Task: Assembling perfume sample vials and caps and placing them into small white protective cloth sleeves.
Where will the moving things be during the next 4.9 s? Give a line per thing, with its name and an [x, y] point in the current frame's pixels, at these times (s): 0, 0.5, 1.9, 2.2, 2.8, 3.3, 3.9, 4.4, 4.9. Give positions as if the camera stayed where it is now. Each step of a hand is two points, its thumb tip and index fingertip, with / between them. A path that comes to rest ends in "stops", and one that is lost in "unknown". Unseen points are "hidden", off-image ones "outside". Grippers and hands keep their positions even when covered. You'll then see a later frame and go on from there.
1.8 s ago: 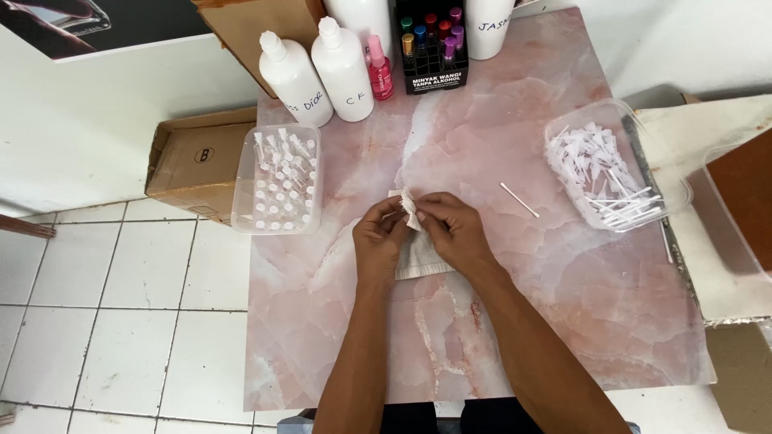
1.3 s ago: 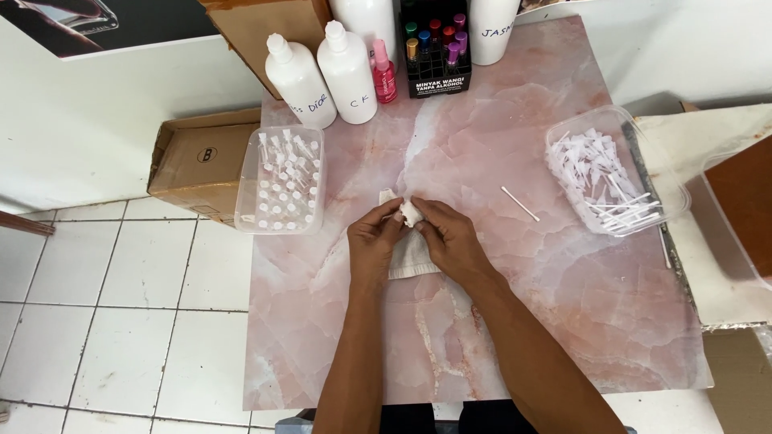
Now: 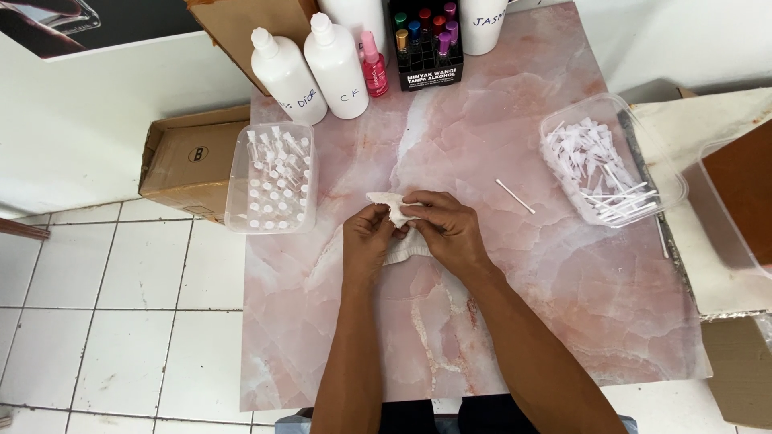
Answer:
small white cloth: [403, 229] [411, 237] [420, 232] [421, 232] [417, 231] [415, 236] [421, 241] [417, 238] [403, 240]
clear glass sample vial: hidden hidden [391, 204] [399, 214] [393, 209] [396, 211] [404, 216] [397, 201] [384, 213]
left hand: [402, 211]/[402, 208] [401, 212]/[402, 207] [398, 211]/[388, 185] [414, 216]/[407, 200] [400, 210]/[398, 198] [406, 211]/[401, 200] [417, 220]/[410, 206] [409, 213]/[402, 190] [393, 208]/[394, 193]
right hand: [411, 219]/[401, 208] [412, 217]/[410, 198] [446, 189]/[434, 194] [448, 193]/[428, 202] [440, 193]/[421, 194] [420, 214]/[406, 198] [427, 203]/[417, 203] [420, 203]/[408, 200] [402, 222]/[395, 202]

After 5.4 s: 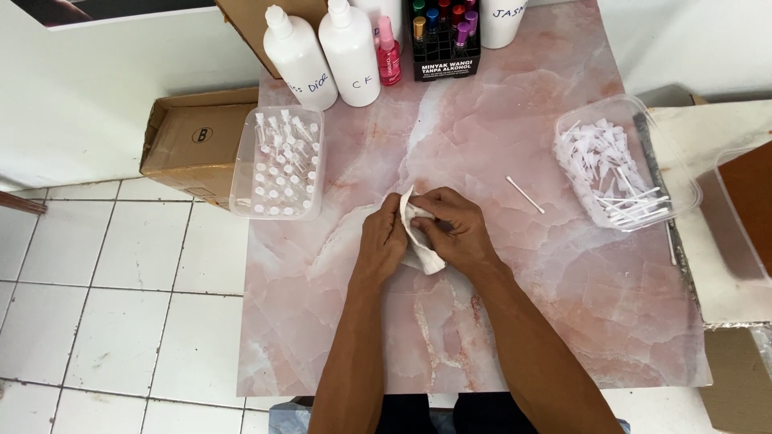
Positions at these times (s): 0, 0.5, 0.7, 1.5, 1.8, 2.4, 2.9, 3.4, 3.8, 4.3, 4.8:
small white cloth: [415, 236] [409, 225] [410, 225] [412, 233] [407, 227] [416, 231] [423, 218] [425, 221] [428, 221] [415, 234] [415, 234]
clear glass sample vial: hidden hidden hidden hidden hidden [411, 205] [408, 204] [411, 200] [390, 195] [400, 203] [419, 208]
left hand: [397, 210]/[411, 214] [418, 211]/[420, 202] [416, 212]/[415, 201] [412, 205]/[409, 202] [413, 210]/[411, 204] [413, 205]/[409, 200] [405, 202]/[403, 193] [401, 208]/[404, 201] [377, 196]/[378, 187] [390, 204]/[389, 198] [383, 201]/[387, 190]
right hand: [411, 219]/[407, 202] [425, 203]/[417, 189] [423, 204]/[418, 188] [418, 213]/[414, 197] [419, 206]/[413, 194] [421, 209]/[409, 202] [467, 176]/[461, 157] [458, 205]/[443, 195] [472, 205]/[467, 186] [420, 223]/[410, 206] [410, 216]/[408, 194]

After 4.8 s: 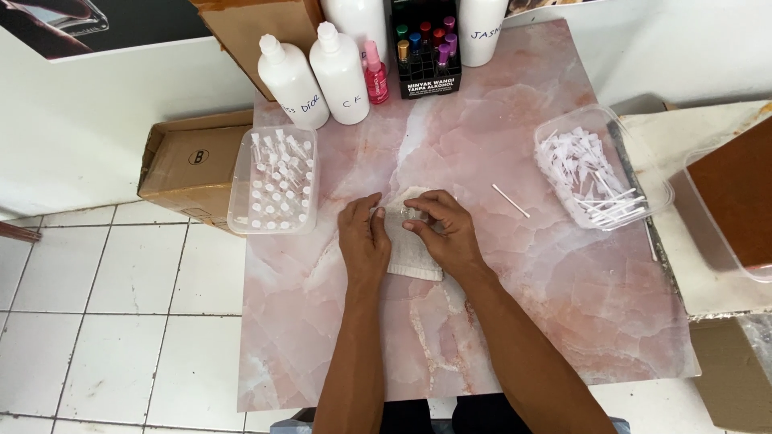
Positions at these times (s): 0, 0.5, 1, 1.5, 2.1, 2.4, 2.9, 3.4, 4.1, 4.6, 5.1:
small white cloth: [409, 241] [413, 240] [415, 234] [415, 234] [400, 237] [395, 232] [408, 243] [407, 243] [410, 237] [402, 237] [402, 234]
clear glass sample vial: [411, 215] [408, 224] [407, 228] [402, 231] [392, 237] [388, 240] [393, 236] [398, 232] [404, 229] hidden hidden
left hand: [377, 209]/[380, 198] [393, 220]/[383, 218] [408, 232]/[399, 221] [411, 232]/[404, 216] [403, 234]/[395, 231] [402, 233]/[393, 235] [401, 239]/[400, 216] [400, 239]/[400, 225] [398, 233]/[398, 226] [393, 235]/[397, 227] [386, 231]/[390, 224]
right hand: [403, 223]/[401, 202] [408, 234]/[402, 221] [409, 233]/[404, 218] [450, 207]/[452, 187] [404, 230]/[402, 234] [401, 221]/[396, 216] [410, 229]/[399, 224] [413, 237]/[395, 225] [423, 220]/[419, 229] [408, 237]/[395, 222] [408, 237]/[402, 222]

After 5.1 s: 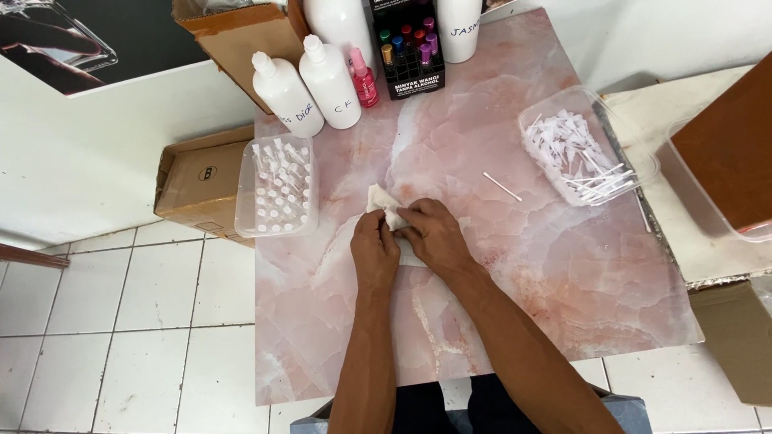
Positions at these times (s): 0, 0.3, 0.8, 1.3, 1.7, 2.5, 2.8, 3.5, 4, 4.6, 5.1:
clear glass sample vial: hidden hidden [397, 218] [400, 216] [400, 215] [427, 233] hidden hidden hidden [567, 170] [465, 173]
white plastic vial cap: hidden hidden hidden hidden hidden hidden hidden hidden hidden [581, 170] [472, 162]
left hand: [382, 223]/[385, 216] [383, 217]/[386, 214] [388, 219]/[397, 210] [401, 220]/[398, 208] [402, 223]/[396, 209] [404, 234]/[393, 220] [504, 215]/[506, 207] [579, 180]/[577, 177] [580, 183]/[583, 174] [567, 172]/[571, 164] [465, 177]/[470, 183]
right hand: [403, 227]/[396, 213] [415, 214]/[404, 207] [402, 223]/[389, 202] [404, 221]/[397, 207] [406, 221]/[398, 204] [428, 231]/[420, 218] [504, 227]/[494, 233] [590, 176]/[587, 173] [594, 174]/[587, 175] [590, 171]/[582, 167] [466, 166]/[475, 149]

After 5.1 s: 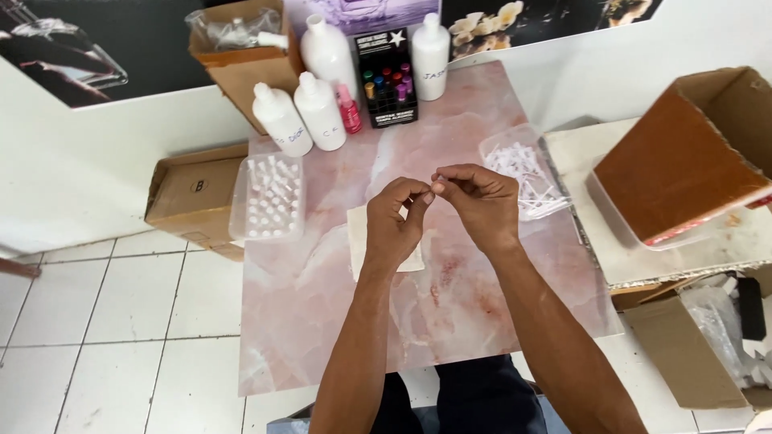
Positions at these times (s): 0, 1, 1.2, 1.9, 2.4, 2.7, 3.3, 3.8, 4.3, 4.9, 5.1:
clear glass sample vial: [431, 189] [368, 217] [373, 219] [380, 227] [376, 222] [379, 221] [387, 224] [390, 231] stops
white plastic vial cap: [437, 181] [383, 212] [383, 214] [378, 218] [375, 217] [377, 216] [375, 227] [378, 233] stops
left hand: [431, 192]/[435, 197] [367, 218]/[370, 209] [372, 222]/[373, 213] [388, 234]/[382, 217] [384, 230]/[377, 213] [385, 228]/[378, 209] [372, 228]/[376, 221] [377, 235]/[384, 228] [377, 239]/[383, 237] stops
right hand: [432, 184]/[439, 171] [386, 205]/[384, 199] [379, 210]/[383, 208] [384, 223]/[373, 219] [386, 232]/[377, 213] [388, 228]/[379, 212] [390, 226]/[382, 212] [391, 235]/[385, 223] stops

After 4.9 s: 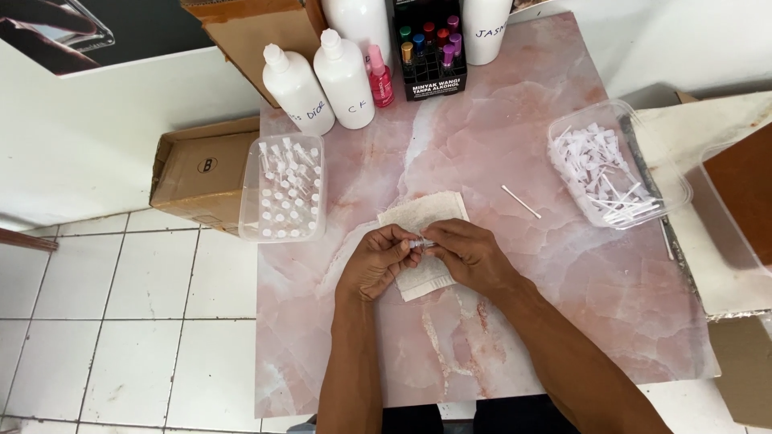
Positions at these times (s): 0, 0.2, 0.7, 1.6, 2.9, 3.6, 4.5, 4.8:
clear glass sample vial: [426, 244] [424, 241] [421, 233] [425, 247] [410, 224] stops
white plastic vial cap: [414, 244] [413, 241] [405, 233] [415, 248] [405, 222] hidden [411, 218] [414, 218]
left hand: [411, 242]/[415, 240] [411, 239]/[416, 236] [403, 235]/[407, 221] [412, 248]/[415, 241] [410, 227]/[405, 215] [411, 226]/[413, 209] [417, 229]/[414, 212] [410, 235]/[412, 209]
right hand: [429, 248]/[423, 233] [426, 246]/[421, 233] [422, 243]/[420, 221] [432, 251]/[418, 240] [414, 233]/[415, 220] [443, 217]/[451, 209] [421, 217]/[416, 216] [420, 223]/[415, 220]

